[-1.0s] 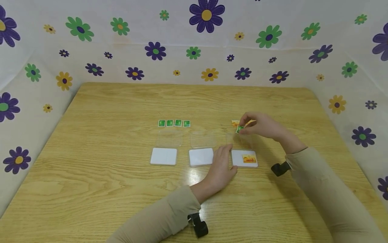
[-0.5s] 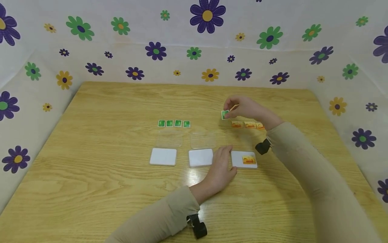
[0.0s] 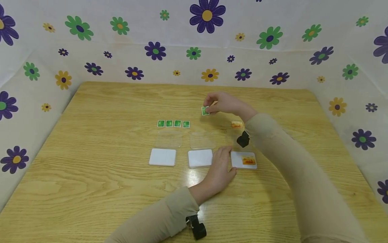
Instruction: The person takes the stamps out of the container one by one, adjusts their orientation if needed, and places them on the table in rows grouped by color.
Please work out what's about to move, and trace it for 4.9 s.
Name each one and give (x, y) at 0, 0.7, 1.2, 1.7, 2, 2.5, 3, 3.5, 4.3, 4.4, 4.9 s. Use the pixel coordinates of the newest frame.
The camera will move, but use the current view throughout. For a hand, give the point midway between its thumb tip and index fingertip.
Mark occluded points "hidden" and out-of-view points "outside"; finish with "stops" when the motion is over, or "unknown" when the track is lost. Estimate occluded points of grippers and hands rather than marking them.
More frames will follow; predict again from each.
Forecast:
green stamp with white border: (206, 111) (196, 119) (196, 123) stops
yellow and orange stamp: (249, 161) (249, 161) (249, 161) (249, 161) (249, 161) (249, 161) (249, 161) (249, 161) (249, 161) (250, 159) (244, 141)
right hand: (206, 110) (197, 117) (197, 121) (197, 121) (197, 122) (200, 118) (219, 121) (241, 145) (248, 159) (248, 158) (243, 141)

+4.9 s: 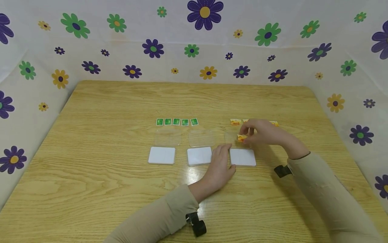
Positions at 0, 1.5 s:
yellow and orange stamp: (243, 138) (223, 123)
right hand: (242, 139) (223, 121)

